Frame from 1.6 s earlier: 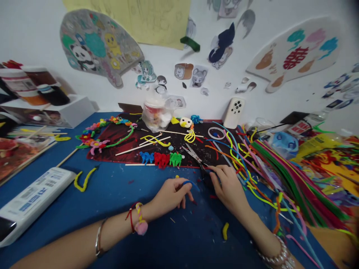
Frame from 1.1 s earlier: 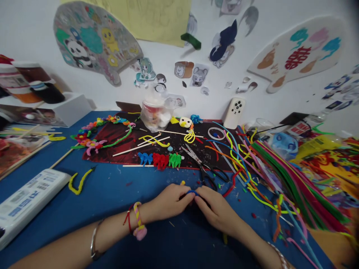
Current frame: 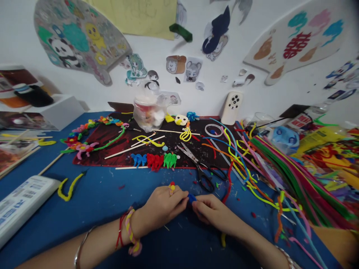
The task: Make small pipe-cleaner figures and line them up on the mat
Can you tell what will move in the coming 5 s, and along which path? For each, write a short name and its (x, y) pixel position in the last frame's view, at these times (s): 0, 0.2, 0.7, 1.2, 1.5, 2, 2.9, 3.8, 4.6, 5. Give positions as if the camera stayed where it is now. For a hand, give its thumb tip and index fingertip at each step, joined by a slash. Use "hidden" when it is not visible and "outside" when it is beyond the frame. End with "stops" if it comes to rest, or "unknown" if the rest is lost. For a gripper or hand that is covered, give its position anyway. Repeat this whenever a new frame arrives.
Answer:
blue pipe-cleaner piece: (191, 198) (191, 200) (190, 196) (191, 198) (192, 198) (194, 200) (197, 190) (192, 196) (206, 194) (196, 211)
left hand: (186, 200)/(187, 197) (186, 201)/(186, 200) (183, 197)/(188, 195) (188, 193)/(186, 202) (190, 193)/(186, 205) (193, 197)/(188, 208) (184, 192)/(190, 174) (188, 198)/(195, 177) (173, 209)/(190, 173) (169, 203)/(188, 169)
right hand: (192, 203)/(201, 218) (190, 205)/(198, 220) (190, 201)/(196, 216) (191, 203)/(195, 219) (191, 203)/(195, 218) (192, 205)/(197, 220) (197, 191)/(201, 207) (194, 200)/(204, 215) (205, 197)/(196, 206) (199, 215)/(188, 211)

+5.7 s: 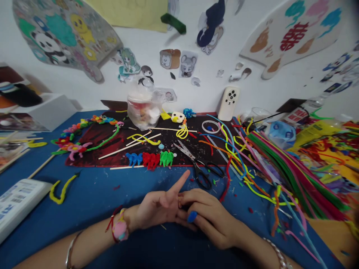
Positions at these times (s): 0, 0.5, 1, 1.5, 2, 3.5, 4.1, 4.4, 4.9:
blue pipe-cleaner piece: (192, 217) (190, 207) (196, 223) (192, 218) (189, 202) (187, 209) (186, 207) (189, 202) (189, 202)
left hand: (168, 207)/(190, 174) (180, 202)/(192, 176) (187, 224)/(184, 230) (187, 225)/(187, 228) (184, 202)/(183, 209) (180, 210)/(174, 216) (183, 209)/(176, 214) (186, 199)/(185, 205) (186, 198)/(184, 203)
right hand: (197, 220)/(188, 225) (196, 213)/(185, 211) (201, 226)/(193, 231) (198, 224)/(185, 224) (190, 204)/(201, 223) (189, 212)/(194, 224) (190, 210)/(191, 215) (195, 200)/(190, 199) (194, 204)/(190, 206)

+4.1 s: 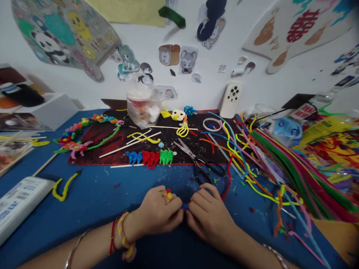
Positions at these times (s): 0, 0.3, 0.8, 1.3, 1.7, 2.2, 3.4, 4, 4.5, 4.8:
blue pipe-cleaner piece: (185, 206) (187, 202) (188, 201) (186, 201) (187, 203) (187, 204) (186, 195) (172, 190) (127, 175) (129, 179)
left hand: (181, 208)/(175, 212) (184, 198)/(183, 204) (184, 197)/(182, 202) (182, 197)/(181, 202) (181, 198)/(181, 203) (183, 199)/(182, 203) (178, 202)/(177, 199) (161, 184)/(162, 187) (123, 168)/(124, 170) (132, 172)/(127, 171)
right hand: (188, 208)/(190, 214) (193, 199)/(188, 198) (192, 203)/(188, 205) (191, 206)/(187, 207) (192, 207)/(189, 207) (191, 210)/(185, 209) (184, 204)/(187, 217) (181, 211)/(181, 222) (180, 213)/(181, 226) (179, 214)/(181, 228)

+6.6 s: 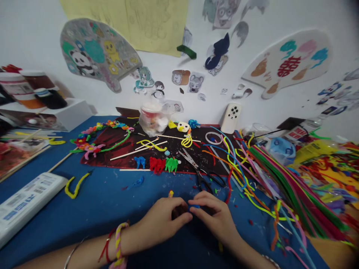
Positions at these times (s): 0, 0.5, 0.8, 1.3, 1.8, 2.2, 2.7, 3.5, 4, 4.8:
blue pipe-cleaner piece: (194, 207) (193, 205) (192, 206) (191, 207) (189, 211) (190, 208) (189, 203) (185, 205) (186, 204) (159, 177)
left hand: (192, 216)/(187, 219) (191, 213)/(187, 227) (191, 212)/(187, 229) (149, 163)/(143, 161) (146, 165)/(145, 155) (174, 184)/(176, 183) (189, 208)/(185, 216) (184, 209)/(177, 221) (186, 207)/(183, 222) (159, 170)/(164, 168)
right hand: (191, 208)/(189, 204) (191, 204)/(188, 204) (192, 202)/(187, 201) (192, 201)/(188, 199) (188, 207)/(185, 206) (189, 208)/(195, 203) (190, 205)/(191, 200) (191, 207)/(187, 212) (191, 206)/(185, 206) (189, 208)/(185, 212)

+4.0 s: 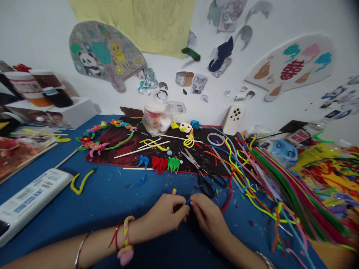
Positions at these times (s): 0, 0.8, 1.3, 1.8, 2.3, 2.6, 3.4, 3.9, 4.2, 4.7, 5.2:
blue pipe-cleaner piece: (188, 203) (162, 175) (149, 162) stops
blue pipe-cleaner piece: (146, 161) hidden hidden hidden hidden (145, 160) (162, 176) (187, 207) (187, 208) (187, 207) (188, 204)
left hand: (188, 206)/(185, 220) (162, 168)/(167, 167) (149, 157)/(151, 157) (149, 157)/(153, 155) (149, 157)/(154, 155) (145, 160)/(147, 153) (160, 173)/(160, 175) (183, 209)/(182, 207) (178, 211)/(177, 210) (185, 209)/(180, 215) (185, 200)/(180, 210)
right hand: (193, 204)/(187, 204) (191, 206)/(187, 210) (190, 208)/(186, 211) (189, 208)/(185, 212) (188, 208)/(184, 212) (188, 209)/(184, 212) (190, 208)/(184, 208) (187, 208)/(187, 222) (185, 210)/(189, 226) (186, 210)/(189, 226) (188, 210)/(189, 227)

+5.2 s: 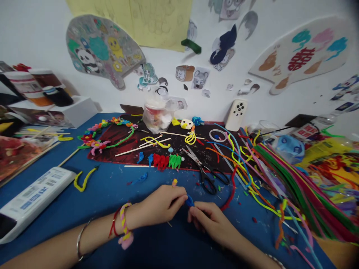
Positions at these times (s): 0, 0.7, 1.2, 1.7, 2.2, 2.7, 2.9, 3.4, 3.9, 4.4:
blue pipe-cleaner piece: (190, 202) (189, 203) (146, 158) stops
blue pipe-cleaner piece: (141, 157) (141, 157) (141, 157) (141, 157) (141, 157) (141, 157) (140, 159) (152, 163) (194, 201) (189, 200)
left hand: (186, 198)/(181, 208) (188, 201)/(187, 206) (146, 151)/(145, 154) (146, 152)/(145, 154) (147, 152)/(147, 154) (141, 151)/(143, 148) (142, 155)/(142, 152) (155, 161)/(154, 161) (190, 202)/(194, 202) (186, 195)/(189, 196)
right hand: (190, 207)/(190, 224) (188, 206)/(184, 226) (187, 207)/(180, 221) (187, 209)/(181, 224) (186, 210)/(180, 224) (186, 211)/(180, 225) (185, 212)/(180, 225) (186, 210)/(180, 220) (191, 202)/(191, 216) (189, 206)/(190, 227)

